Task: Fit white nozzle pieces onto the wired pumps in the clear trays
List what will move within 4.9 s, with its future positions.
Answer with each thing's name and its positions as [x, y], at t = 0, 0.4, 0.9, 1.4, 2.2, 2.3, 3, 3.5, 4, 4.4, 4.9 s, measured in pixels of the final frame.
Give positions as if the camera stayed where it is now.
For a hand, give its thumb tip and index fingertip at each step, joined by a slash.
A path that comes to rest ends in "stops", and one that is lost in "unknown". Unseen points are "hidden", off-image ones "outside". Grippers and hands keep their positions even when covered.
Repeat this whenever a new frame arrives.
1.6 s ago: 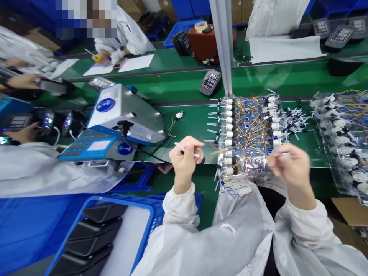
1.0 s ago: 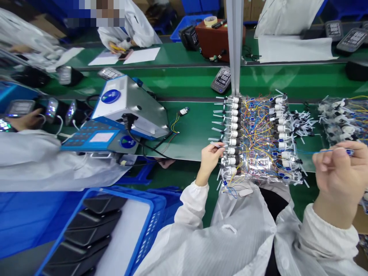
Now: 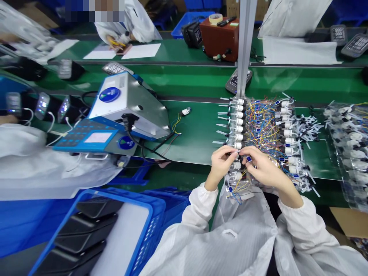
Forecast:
white pump with yellow wires: [238, 146] [238, 146] [238, 146] [238, 146] [238, 146] [238, 146] [238, 146] [238, 146] [236, 147] [236, 133] [235, 128]
left hand: [237, 154]/[237, 152] [238, 154]/[239, 154] [239, 156]/[239, 156] [238, 155]/[238, 156] [237, 157]/[238, 158] [238, 158]/[238, 159] [238, 161]/[239, 160] [221, 154]/[223, 151] [226, 141]/[225, 141] [228, 124]/[228, 124] [220, 116]/[222, 115]
right hand: [246, 162]/[238, 156] [249, 162]/[246, 155] [245, 157]/[243, 155] [243, 157]/[243, 157] [244, 159]/[242, 161] [244, 159]/[242, 160] [243, 162]/[243, 164] [246, 165]/[242, 166] [281, 158]/[276, 158] [266, 147]/[256, 143] [256, 161]/[253, 157]

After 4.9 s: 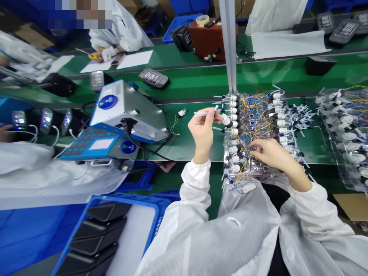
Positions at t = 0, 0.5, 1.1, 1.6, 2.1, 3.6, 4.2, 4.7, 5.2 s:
white pump with yellow wires: [226, 120] [210, 112] [217, 130] [220, 139] [233, 140] [230, 140] stops
left hand: [211, 109]/[214, 110] [180, 108]/[186, 107] unknown
right hand: [252, 152]/[249, 149] [264, 149]/[257, 147] [243, 135]/[239, 134] unknown

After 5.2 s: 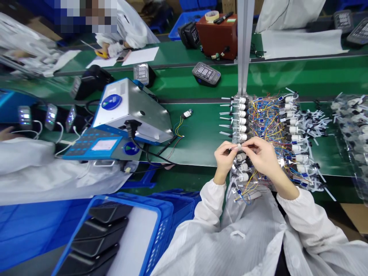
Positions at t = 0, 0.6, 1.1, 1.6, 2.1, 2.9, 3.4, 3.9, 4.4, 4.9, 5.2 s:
white pump with yellow wires: [243, 137] [243, 137] [243, 137] [243, 137] [235, 133] [229, 138] [233, 143] [251, 144] hidden hidden hidden
left hand: [238, 147]/[238, 147] [239, 147]/[240, 148] [241, 150]/[241, 148] [234, 134]/[234, 134] [192, 102]/[208, 100] [192, 108]/[204, 107] [198, 111]/[207, 113] [266, 149]/[259, 145] [266, 160]/[270, 154] [269, 153]/[266, 156] [269, 151]/[265, 154]
right hand: [243, 147]/[241, 147] [242, 147]/[242, 149] [242, 149]/[243, 148] [252, 151]/[247, 149] [269, 147]/[261, 140] [280, 154]/[272, 152] [271, 158]/[268, 157] [281, 152]/[279, 151] [281, 152]/[279, 151] [278, 153]/[277, 151] [274, 154]/[270, 153]

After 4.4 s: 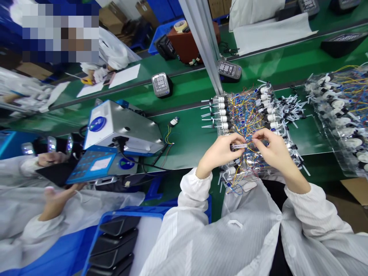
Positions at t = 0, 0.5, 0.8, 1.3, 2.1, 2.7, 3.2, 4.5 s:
left hand: [243, 150]/[246, 143] [245, 143]/[243, 146] [244, 141]/[243, 145] [242, 145]/[243, 147] [228, 159]/[221, 157] [243, 156]/[232, 154] [224, 141]/[219, 143] [213, 145]/[208, 143]
right hand: [254, 140]/[253, 139] [253, 141]/[251, 140] [249, 143]/[246, 143] [246, 146]/[244, 146] [256, 136]/[255, 138] [251, 136]/[249, 138] [251, 135]/[250, 136] [229, 154]/[227, 150]

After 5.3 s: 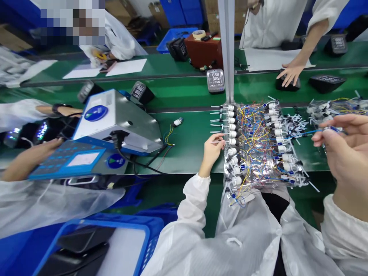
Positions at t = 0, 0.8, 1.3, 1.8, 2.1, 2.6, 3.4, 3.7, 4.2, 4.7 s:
left hand: [225, 139]/[224, 136] [224, 136]/[224, 135] [229, 139]/[229, 140] stops
right hand: [322, 131]/[335, 121] [229, 142]/[227, 139] [230, 142]/[234, 138] [233, 147]/[230, 139] [232, 143]/[233, 136] [232, 136]/[233, 136] [231, 138]/[233, 138] stops

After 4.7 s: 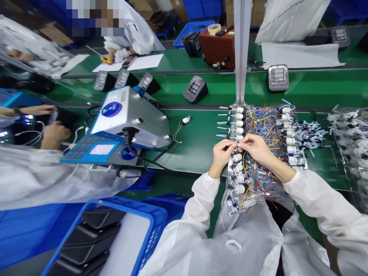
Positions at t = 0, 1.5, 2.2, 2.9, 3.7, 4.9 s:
white pump with yellow wires: [239, 131] [234, 121] [152, 99] [240, 131] [240, 134] [238, 138]
left hand: [236, 145]/[236, 145] [208, 103]/[214, 98] [62, 97]/[83, 80] [232, 136]/[232, 135] [235, 137]/[236, 136] [237, 138]/[236, 139]
right hand: [236, 145]/[241, 146] [247, 141]/[244, 138] [268, 122]/[267, 121] outside/[358, 92] [239, 137]/[239, 134] [241, 137]/[241, 136]

